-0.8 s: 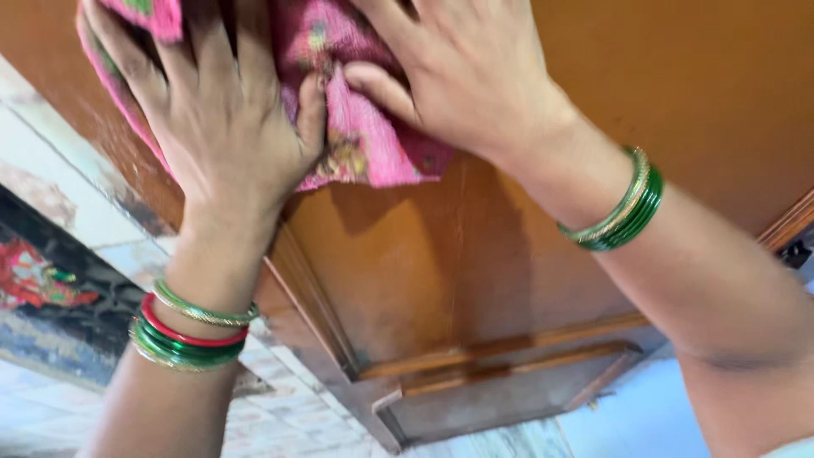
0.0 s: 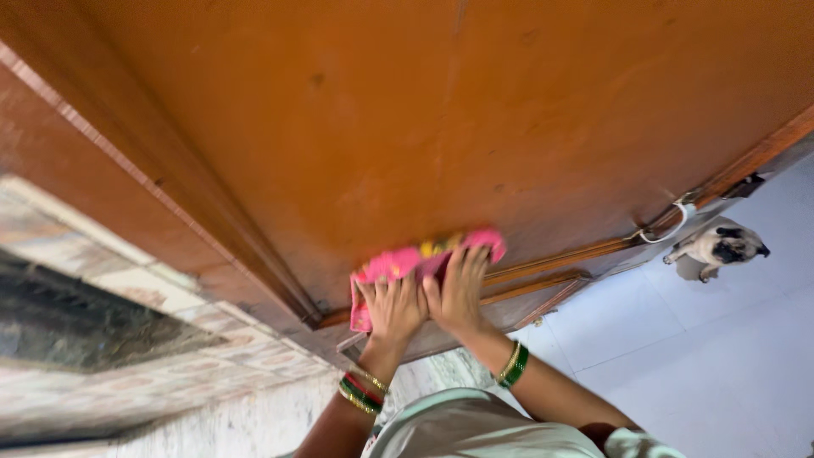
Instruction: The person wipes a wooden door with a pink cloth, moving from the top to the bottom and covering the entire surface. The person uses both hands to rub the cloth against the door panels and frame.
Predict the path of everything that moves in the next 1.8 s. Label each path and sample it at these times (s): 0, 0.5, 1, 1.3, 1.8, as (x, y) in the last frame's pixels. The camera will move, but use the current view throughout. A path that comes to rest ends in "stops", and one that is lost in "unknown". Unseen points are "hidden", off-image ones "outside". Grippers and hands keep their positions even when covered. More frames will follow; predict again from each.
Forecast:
pink floral cloth: (422, 267) (524, 206) (682, 110) (639, 174) (545, 257)

